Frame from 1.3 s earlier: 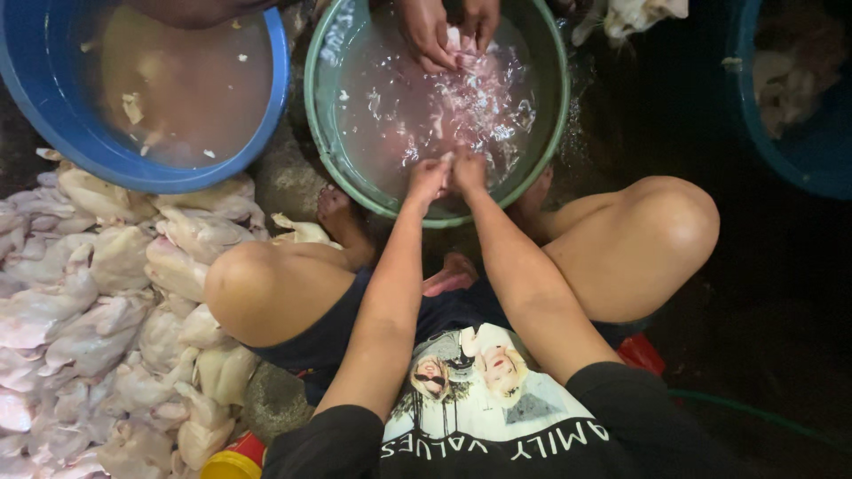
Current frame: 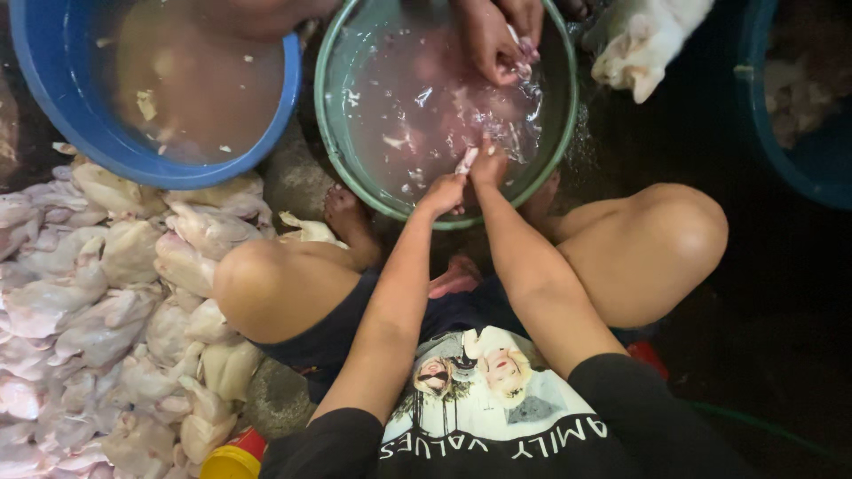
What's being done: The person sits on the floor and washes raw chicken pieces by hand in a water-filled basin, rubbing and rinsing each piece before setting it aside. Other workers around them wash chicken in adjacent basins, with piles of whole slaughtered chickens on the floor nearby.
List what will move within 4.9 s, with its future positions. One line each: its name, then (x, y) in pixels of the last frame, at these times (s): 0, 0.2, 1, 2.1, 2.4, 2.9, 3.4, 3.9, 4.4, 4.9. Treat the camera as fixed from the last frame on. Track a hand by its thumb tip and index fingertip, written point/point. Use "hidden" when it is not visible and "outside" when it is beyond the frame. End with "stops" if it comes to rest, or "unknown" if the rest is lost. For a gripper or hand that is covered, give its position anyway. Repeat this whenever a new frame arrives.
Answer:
small raw chicken piece: (466, 162) (464, 158) (455, 144) (464, 156) (446, 158) (444, 157) (446, 160) (450, 162) (452, 160) (442, 152)
left hand: (470, 165)/(474, 183) (472, 164)/(474, 170) (459, 142)/(466, 158) (472, 157)/(474, 163) (460, 156)/(463, 164) (458, 157)/(459, 160) (462, 164)/(462, 162) (465, 162)/(464, 170) (466, 160)/(468, 169) (455, 142)/(457, 152)
right hand: (484, 113)/(483, 137) (480, 112)/(480, 129) (452, 102)/(473, 113) (479, 86)/(466, 120) (436, 108)/(470, 113) (441, 110)/(451, 131) (451, 122)/(452, 146) (456, 119)/(449, 123) (451, 114)/(459, 127) (442, 112)/(440, 121)

